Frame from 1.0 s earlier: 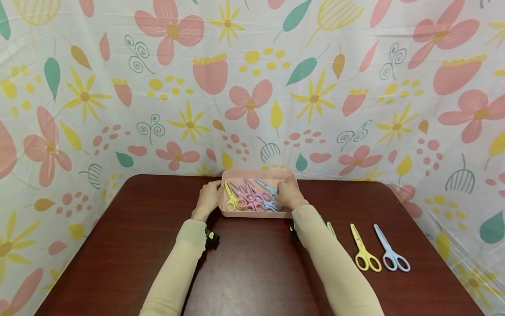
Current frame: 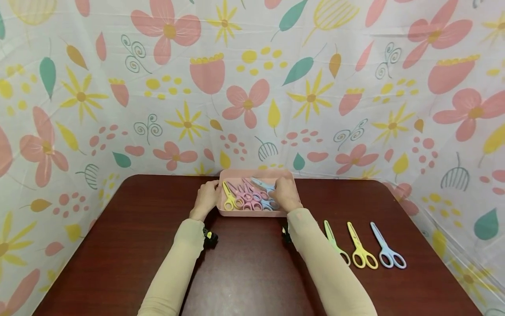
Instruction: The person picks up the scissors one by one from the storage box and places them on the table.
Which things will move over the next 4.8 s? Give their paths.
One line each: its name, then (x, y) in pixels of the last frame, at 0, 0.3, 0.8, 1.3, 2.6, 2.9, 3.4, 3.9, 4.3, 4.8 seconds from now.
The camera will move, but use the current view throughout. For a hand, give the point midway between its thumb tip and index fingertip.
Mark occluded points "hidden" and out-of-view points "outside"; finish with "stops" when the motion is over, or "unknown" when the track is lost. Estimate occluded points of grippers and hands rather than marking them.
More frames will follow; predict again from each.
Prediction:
light blue scissors: (266, 186) (266, 184) (281, 185) (299, 206) (311, 241) (312, 242) (310, 241) (307, 243) (306, 243) (307, 247)
right hand: (282, 194) (283, 192) (295, 194) (313, 217) (325, 256) (325, 256) (323, 257) (321, 260) (321, 259) (328, 250)

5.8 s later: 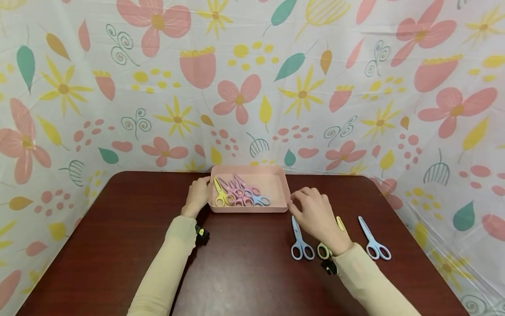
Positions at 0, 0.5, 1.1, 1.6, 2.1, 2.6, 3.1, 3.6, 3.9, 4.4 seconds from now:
pink scissors: (244, 185) (244, 185) (244, 185) (244, 185) (244, 184) (244, 184) (252, 185) (263, 176) (265, 176) (274, 183)
right hand: (297, 202) (277, 191) (262, 186) (258, 191) (260, 192) (261, 193) (268, 190) (275, 184) (279, 185) (288, 195)

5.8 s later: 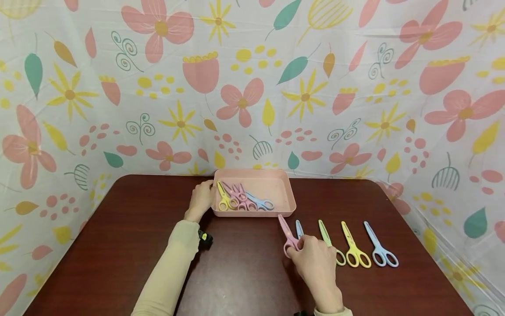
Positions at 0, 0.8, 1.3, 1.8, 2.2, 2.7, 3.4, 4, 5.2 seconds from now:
pink scissors: (290, 236) (283, 241) (279, 242) stops
right hand: (303, 251) (297, 256) (290, 255) (288, 255) (288, 255) (296, 236) (309, 197) (302, 187) (297, 187)

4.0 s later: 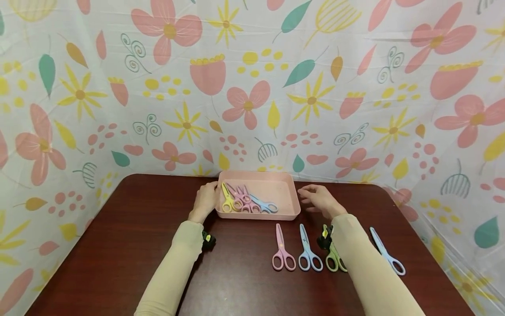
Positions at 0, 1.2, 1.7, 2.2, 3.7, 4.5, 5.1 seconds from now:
left hand: (229, 185) (228, 184) (228, 183) (229, 182) (250, 201) (249, 200) (246, 211)

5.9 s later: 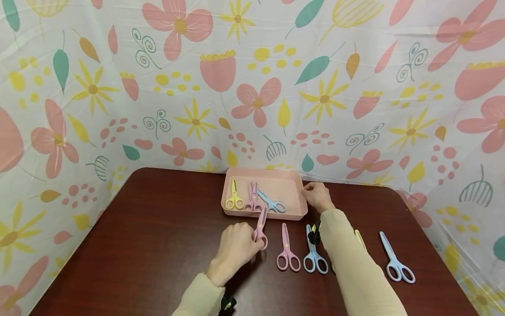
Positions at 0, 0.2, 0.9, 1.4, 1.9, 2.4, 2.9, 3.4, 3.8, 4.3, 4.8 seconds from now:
pink scissors: (260, 228) (261, 234) (261, 246) stops
left hand: (264, 244) (266, 250) (267, 262) (269, 259) (271, 258) (274, 258) (273, 259) (273, 255) (267, 237) (264, 213) (265, 199)

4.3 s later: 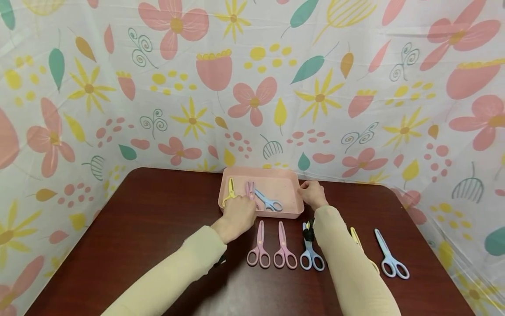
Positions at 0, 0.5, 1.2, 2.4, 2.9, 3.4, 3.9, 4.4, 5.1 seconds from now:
pink scissors: (252, 192) (252, 192) (252, 187) (253, 195) (256, 190) (255, 200) (246, 226) (243, 236) (237, 245)
left hand: (261, 212) (262, 197) (263, 195) (259, 205) (261, 202) (256, 215) (248, 240) (244, 253) (239, 260)

